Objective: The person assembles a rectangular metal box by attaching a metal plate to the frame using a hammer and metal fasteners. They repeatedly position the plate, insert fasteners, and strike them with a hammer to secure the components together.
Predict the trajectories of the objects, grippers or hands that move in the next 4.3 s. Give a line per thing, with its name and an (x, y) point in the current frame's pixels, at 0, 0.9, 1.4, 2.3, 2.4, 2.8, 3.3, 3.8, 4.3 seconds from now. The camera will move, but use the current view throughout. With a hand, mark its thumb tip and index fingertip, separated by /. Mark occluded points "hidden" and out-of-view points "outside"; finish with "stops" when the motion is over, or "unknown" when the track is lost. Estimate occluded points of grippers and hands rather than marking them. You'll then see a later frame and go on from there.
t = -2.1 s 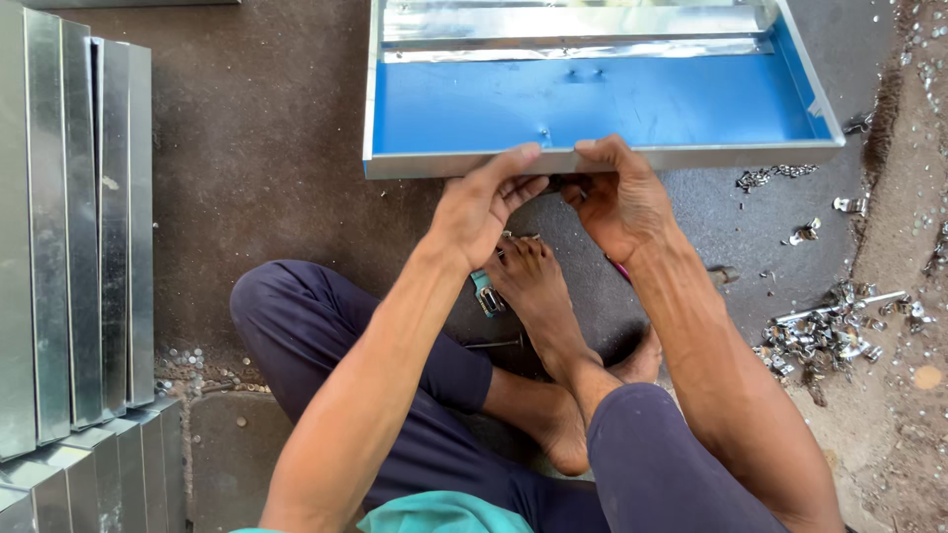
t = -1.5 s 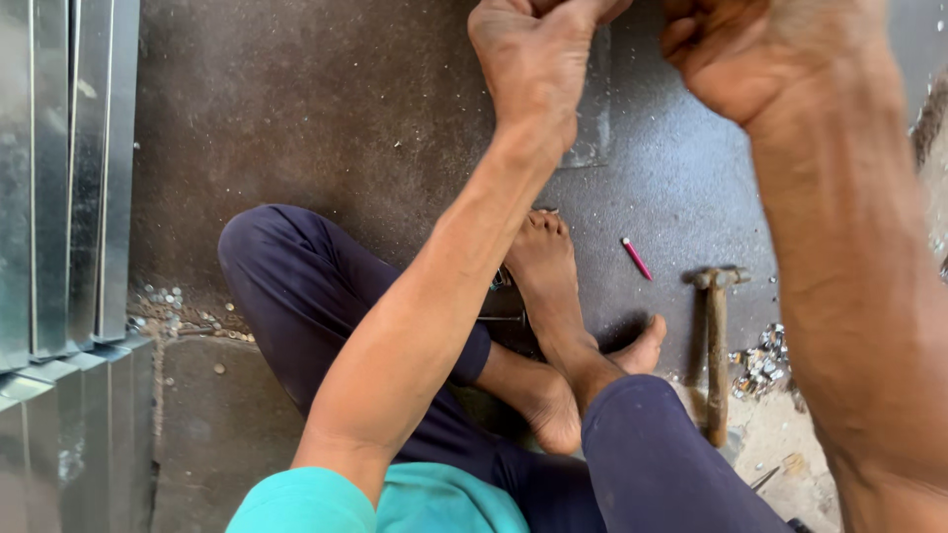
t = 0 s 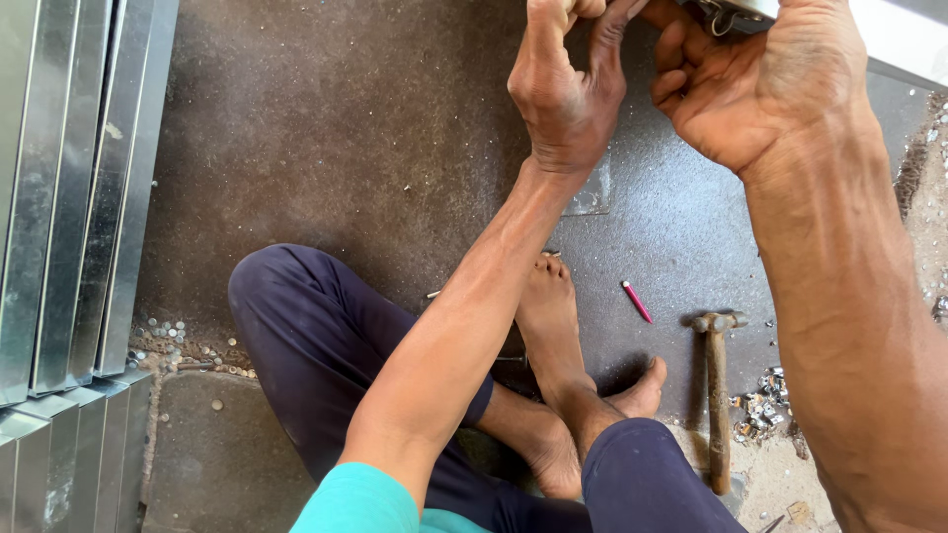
metal tray with blue inner panel: (881, 33) (900, 33) (903, 22) (891, 2) (790, 1) (674, 91) (580, 143) (576, 173) (601, 202)
wooden-handled hammer: (717, 388) (717, 388) (717, 388) (717, 388) (717, 388) (717, 388) (717, 388) (717, 388) (652, 415)
small metal latch staple: (721, 18) (740, 18) (736, 5) (734, 11) (719, 46) hidden hidden hidden hidden
left hand: (631, 3)/(603, 3) (553, 87)/(556, 73) outside outside (637, 24)/outside (579, 146)/(581, 139) (527, 289)/(530, 273) (517, 298)/(511, 275) (533, 306)/(529, 283)
right hand: outside outside outside outside outside/(709, 2) (667, 160)/(655, 152) (657, 281)/(713, 261) (685, 413)/(731, 397) (655, 441)/(658, 421)

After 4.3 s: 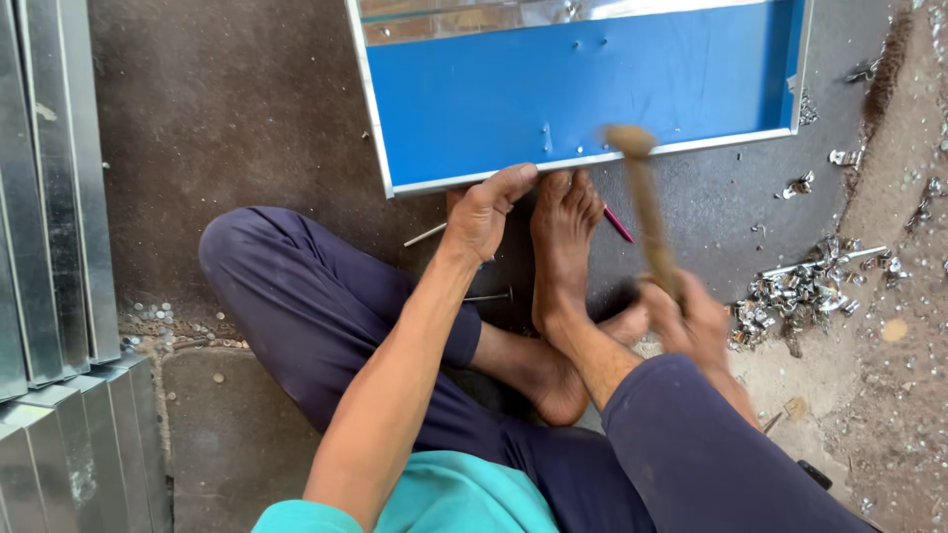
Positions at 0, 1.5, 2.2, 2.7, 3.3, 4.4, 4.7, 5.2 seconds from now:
metal tray with blue inner panel: (578, 59) (593, 46) (605, 6) (592, 14) (579, 34) (588, 47) (588, 21) outside
wooden-handled hammer: (649, 215) (702, 276) (688, 232) (674, 188) (693, 261) (832, 300) (696, 226) (740, 239)
rectangular steel block: outside outside outside (511, 163) stops
left hand: (527, 179)/(520, 159) (524, 159)/(529, 157) (517, 105)/(513, 112) (380, 7)/(344, 4) (448, 101)/(416, 82) (452, 101)/(420, 88) (453, 113)/(389, 103) (542, 84)/(503, 59)
right hand: (655, 290)/(655, 279) (707, 312)/(729, 301) (563, 140)/(590, 97) (544, 144)/(558, 110) (709, 305)/(726, 303) (514, 178)/(533, 165) (667, 274)/(685, 276) (598, 261)/(606, 235)

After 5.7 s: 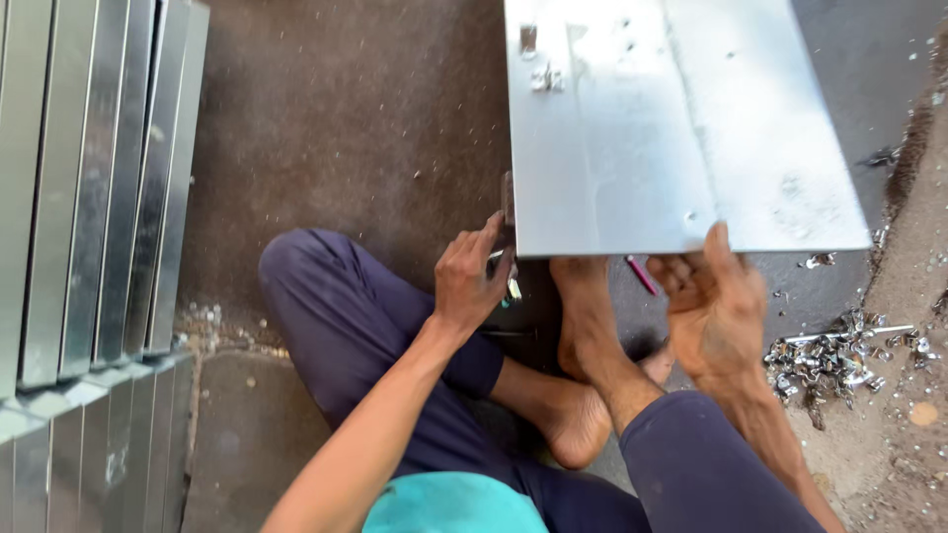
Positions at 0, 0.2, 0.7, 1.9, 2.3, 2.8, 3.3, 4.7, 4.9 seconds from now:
metal tray with blue inner panel: (667, 111) (658, 96) (643, 118) stops
metal sliding bolt with hasp: (511, 281) (517, 250) (434, 169) (629, 108) (617, 73) (604, 71) (599, 74) (573, 100) (571, 91)
small metal latch staple: (547, 78) (525, 52) (556, 123) stops
left hand: (506, 248)/(495, 231) (529, 261)/(521, 243) (404, 160)/(395, 148) (668, 143)/(662, 146) (606, 101)/(612, 99) (592, 103)/(598, 90) (599, 111)/(599, 93) (603, 113)/(606, 104) (604, 119)/(609, 113)
right hand: (718, 225)/(684, 213) (715, 213)/(689, 215) (641, 332)/(636, 338) (841, 190)/(839, 185) (806, 172)/(814, 165) (613, 81)/(613, 76) (606, 93)/(614, 80) (627, 107)/(617, 101) (644, 101)/(644, 94)

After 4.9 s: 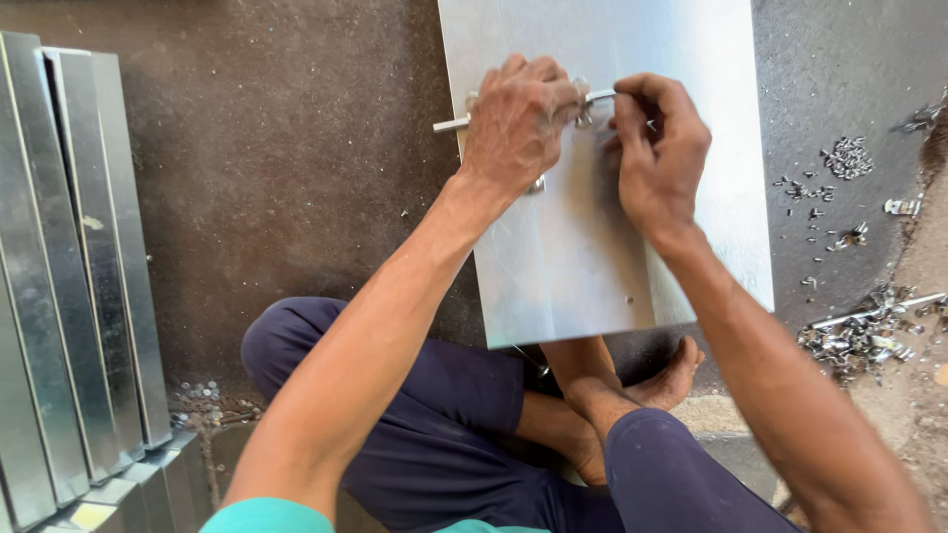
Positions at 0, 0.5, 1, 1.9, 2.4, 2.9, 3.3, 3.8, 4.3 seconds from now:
metal tray with blue inner panel: (610, 155) (626, 177) (605, 201) (605, 201) (605, 201) (605, 201) (605, 201) (614, 209) (573, 202)
metal sliding bolt with hasp: (533, 116) (558, 168) (532, 185) (539, 173) (541, 174) (539, 182) (538, 192) (545, 194) (585, 168)
small metal latch staple: (507, 239) (507, 239) (507, 239) (507, 239) (507, 239) (507, 239) (507, 239) (507, 239) (553, 231)
left hand: (581, 113)/(586, 105) (608, 155)/(599, 134) (579, 186)/(590, 166) (578, 163)/(590, 136) (582, 160)/(592, 145) (566, 163)/(593, 146) (565, 143)/(575, 125) (531, 125)/(520, 109) (571, 310)/(557, 208)
right hand: (625, 94)/(625, 84) (637, 105)/(634, 100) (623, 144)/(623, 139) (610, 163)/(606, 157) (597, 168)/(595, 174) (603, 168)/(611, 169) (595, 178)/(608, 174) (594, 185)/(592, 149) (625, 186)/(632, 144)

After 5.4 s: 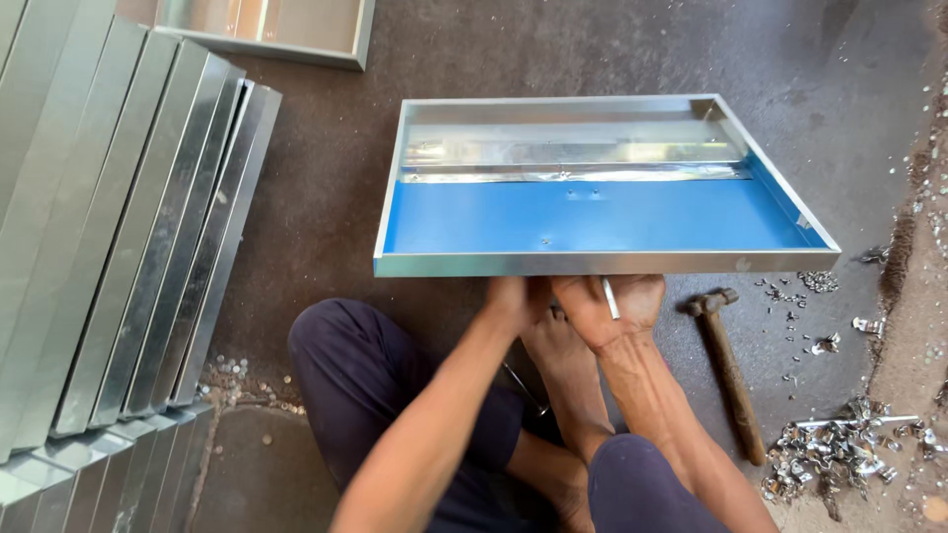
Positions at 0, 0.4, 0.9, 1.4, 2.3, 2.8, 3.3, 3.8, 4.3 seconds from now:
metal tray with blue inner panel: (585, 185) (568, 149) (576, 99) (562, 176) (570, 175) (574, 177) (575, 195) (627, 173) (628, 181)
wooden-handled hammer: (726, 367) (726, 367) (726, 367) (726, 367) (648, 226) (647, 240) (751, 216) (798, 201) (760, 204)
rectangular steel block: (590, 260) (609, 257) (601, 188) hidden hidden hidden hidden hidden hidden
metal sliding bolt with hasp: (609, 296) (580, 258) (572, 188) (572, 317) (578, 314) (576, 311) (578, 333) (620, 311) (620, 307)
left hand: (529, 239)/(549, 237) (506, 185)/(528, 173) (520, 120)/(542, 114) (562, 268)/(551, 261) (576, 259)/(567, 248) (573, 253)/(564, 246) (543, 254)/(560, 259) (585, 246)/(594, 248) (601, 298)/(614, 265)
right hand: (649, 226)/(615, 213) (567, 273)/(601, 221) (587, 149)/(611, 140) (723, 361)/(759, 350) (659, 297)/(660, 325) (687, 308)/(680, 335) (692, 306)/(720, 302) (715, 286)/(752, 289) (703, 290)/(738, 289)

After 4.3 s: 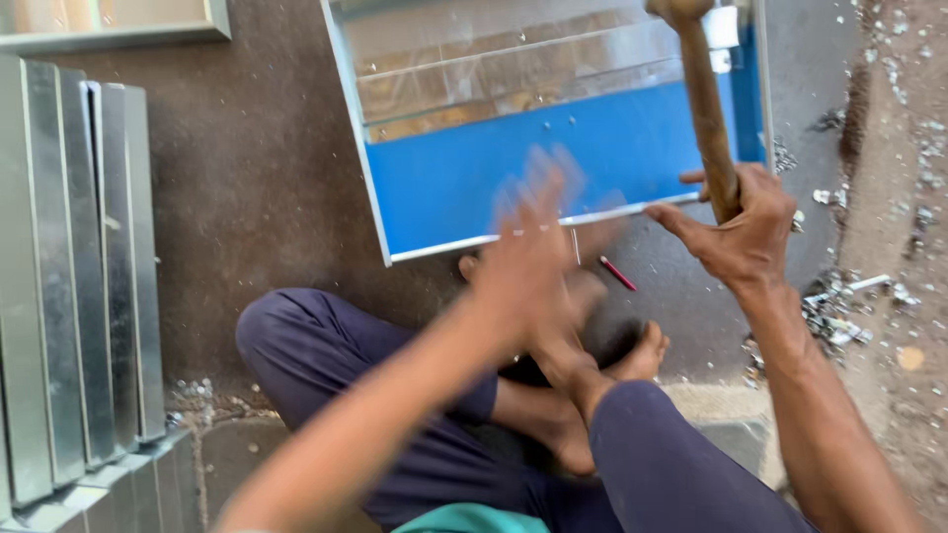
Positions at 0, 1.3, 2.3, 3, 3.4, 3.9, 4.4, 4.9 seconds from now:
metal tray with blue inner panel: (560, 104) (577, 93) outside outside outside stops
wooden-handled hammer: (707, 104) (908, 321) (607, 200) stops
rectangular steel block: hidden hidden (405, 61) (405, 61) (405, 61) (405, 61) (405, 61) (433, 69)
plain silver metal tray: (111, 21) (111, 21) (111, 21) (111, 21) (111, 21) outside outside (442, 36)
left hand: (554, 240)/(561, 202) (520, 200)/(588, 156) outside outside outside outside unknown
right hand: (658, 210)/(693, 203) (777, 300)/(728, 271) (674, 198)/(700, 191) (466, 232)/(464, 224) (486, 223)/(486, 211) (532, 223)/(533, 214) outside (489, 116)/(500, 109)

